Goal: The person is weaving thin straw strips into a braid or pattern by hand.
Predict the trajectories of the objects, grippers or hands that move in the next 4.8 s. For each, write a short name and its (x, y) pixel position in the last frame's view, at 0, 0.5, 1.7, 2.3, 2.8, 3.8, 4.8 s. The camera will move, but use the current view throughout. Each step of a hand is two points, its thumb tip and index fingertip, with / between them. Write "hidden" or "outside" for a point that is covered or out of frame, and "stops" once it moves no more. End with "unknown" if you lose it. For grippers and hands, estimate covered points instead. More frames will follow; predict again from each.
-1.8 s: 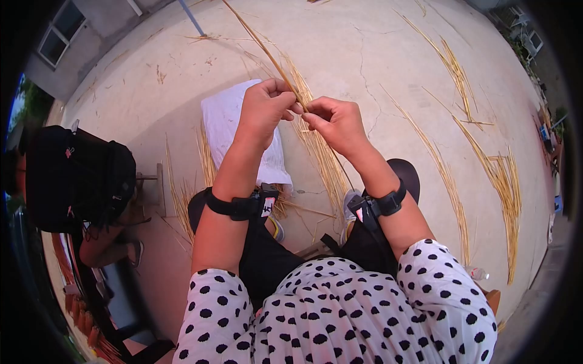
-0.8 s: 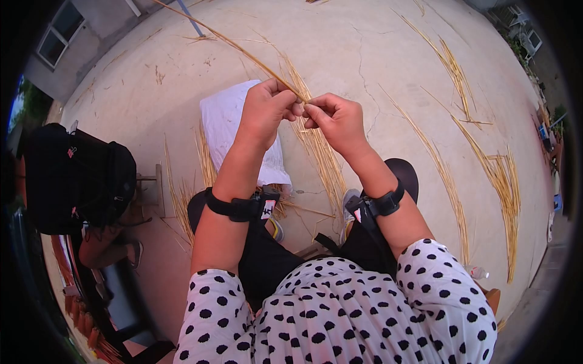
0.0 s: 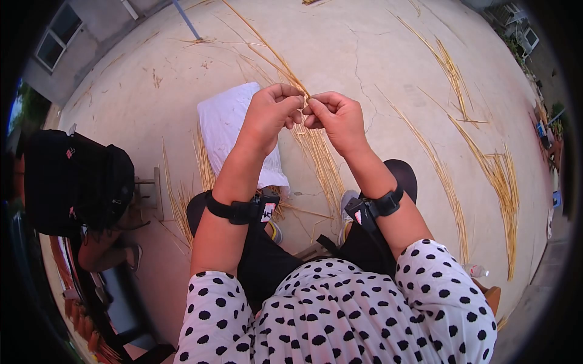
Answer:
long thin straw stalk: (307, 98) (306, 103) (314, 102) (304, 105) (311, 105) (310, 104) (355, 97)
thin straw sheath strip: (271, 64) (272, 57) (268, 76) (258, 70) (268, 89) (255, 102) (319, 187)
left hand: (301, 96)/(300, 100) (300, 100)/(301, 102) (308, 103)/(303, 110) (299, 97)/(300, 97) (299, 100)/(301, 103) (302, 97)/(303, 95) (330, 154)/(327, 148)
right hand: (311, 101)/(307, 102) (307, 108)/(305, 109) (316, 105)/(313, 106) (311, 109)/(304, 112) (317, 107)/(310, 111) (316, 108)/(310, 109) (355, 87)/(349, 88)

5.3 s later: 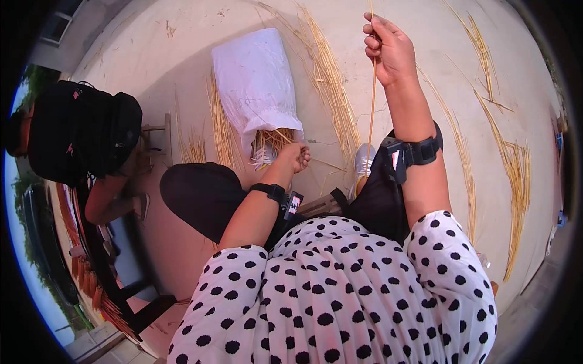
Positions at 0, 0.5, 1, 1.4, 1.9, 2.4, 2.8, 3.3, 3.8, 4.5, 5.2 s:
long thin straw stalk: (373, 50) (372, 38) (348, 19) (268, 3) (311, 13) (309, 21) (329, 14) (327, 17) (326, 20) (281, 13) (275, 32)
left hand: (308, 152)/(308, 155) (294, 157)/(295, 161) (292, 144)/(287, 148) outside (311, 9)/(311, 12) outside/(311, 7) (324, 6)/(329, 8) (320, 9)/(327, 9) (319, 15)/(325, 17) outside outside
right hand: (374, 19)/(366, 16) (365, 22)/(356, 21) (352, 25)/(343, 26) (315, 56)/(308, 58) (314, 48)/(311, 46) (311, 42)/(306, 37) (335, 25)/(324, 25) (333, 26)/(320, 31) (334, 29)/(319, 37) (310, 58)/(302, 65) (308, 78)/(309, 83)

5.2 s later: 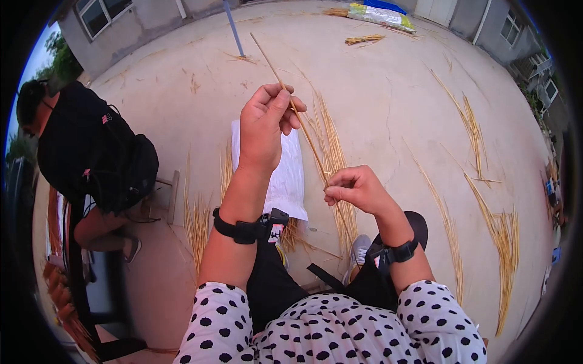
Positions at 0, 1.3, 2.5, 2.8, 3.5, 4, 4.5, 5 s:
long thin straw stalk: (314, 155) (330, 153) (337, 149) (340, 148) (342, 146) (341, 150) (345, 151) (346, 153)
left hand: (282, 89)/(291, 91) (277, 90)/(287, 92) (306, 103)/(314, 107) (310, 103)/(317, 104) (332, 118)/(335, 118) (327, 118)/(333, 120) (340, 129)/(340, 131) (338, 132)/(341, 134)
right hand: (329, 190)/(328, 193) (338, 172)/(332, 174) (343, 163)/(337, 164) (346, 161)/(339, 163) (347, 159)/(341, 160) (346, 162)/(339, 164) (350, 157)/(342, 160) (350, 159)/(342, 161)

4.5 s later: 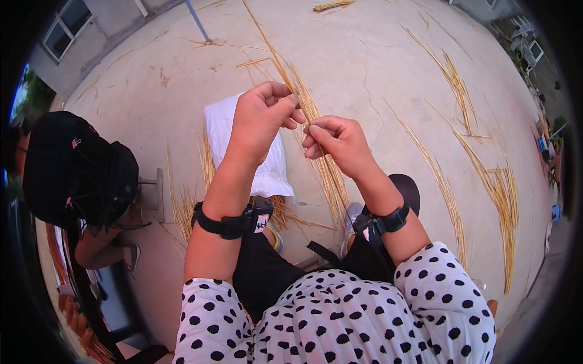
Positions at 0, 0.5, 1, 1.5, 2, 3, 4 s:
left hand: (295, 97)/(297, 99) (294, 101)/(298, 102) (310, 111)/(309, 113) (305, 112)/(307, 113) (309, 114)/(310, 113) (308, 116)/(318, 114) (313, 112)/(314, 112)
right hand: (313, 127)/(306, 131) (313, 128)/(305, 132) (317, 121)/(310, 123) (318, 125)/(310, 130) (315, 120)/(311, 123) (321, 124)/(310, 129) (319, 120)/(314, 121)

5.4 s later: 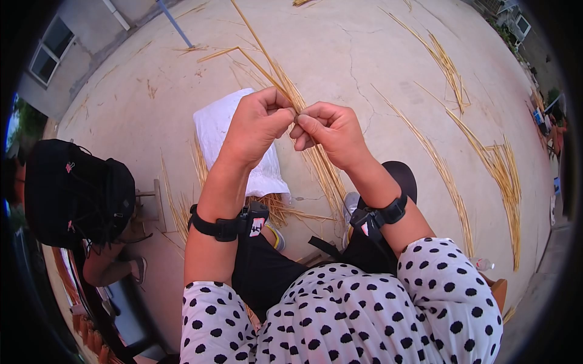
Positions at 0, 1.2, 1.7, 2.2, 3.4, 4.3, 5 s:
long thin straw stalk: (298, 113) (296, 112) (307, 101) (293, 112) (307, 110) (319, 106) (313, 107)
left hand: (293, 111)/(294, 110) (288, 111)/(295, 109) (290, 100)/(286, 95) (288, 94)/(284, 100) (302, 120)/(294, 119) (321, 118)/(316, 120) (312, 115)/(304, 116)
right hand: (302, 118)/(297, 120) (302, 118)/(295, 119) (310, 104)/(305, 106) (296, 117)/(293, 117) (314, 107)/(308, 109) (327, 100)/(322, 102) (319, 106)/(315, 102)

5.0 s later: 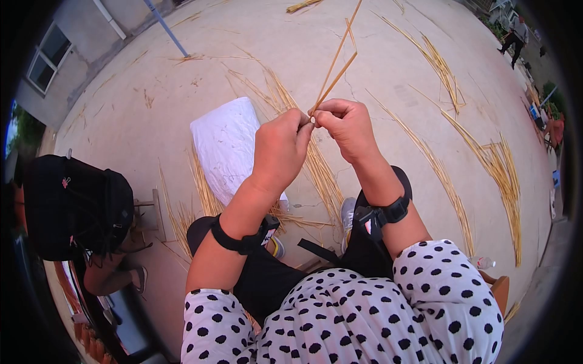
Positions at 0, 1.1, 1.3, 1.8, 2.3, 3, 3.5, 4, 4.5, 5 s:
long thin straw stalk: (312, 117) (311, 114) (311, 114) (310, 112) (303, 110) (292, 124) (289, 125) (291, 124) (295, 118) (297, 113)
left hand: (311, 125)/(303, 126) (306, 125)/(303, 125) (307, 123)/(304, 123) (310, 121)/(306, 125) (306, 119)/(301, 122) (265, 95)/(261, 71) (271, 107)/(269, 103) (272, 106)/(272, 103) (290, 120)/(286, 119) (288, 113)/(285, 114)
right hand: (317, 116)/(313, 112) (317, 110)/(312, 110) (316, 113)/(312, 111) (317, 110)/(311, 110) (316, 108)/(309, 111) (294, 132)/(287, 131) (295, 131)/(290, 130) (300, 125)/(293, 123) (299, 124)/(293, 125) (304, 118)/(298, 123)

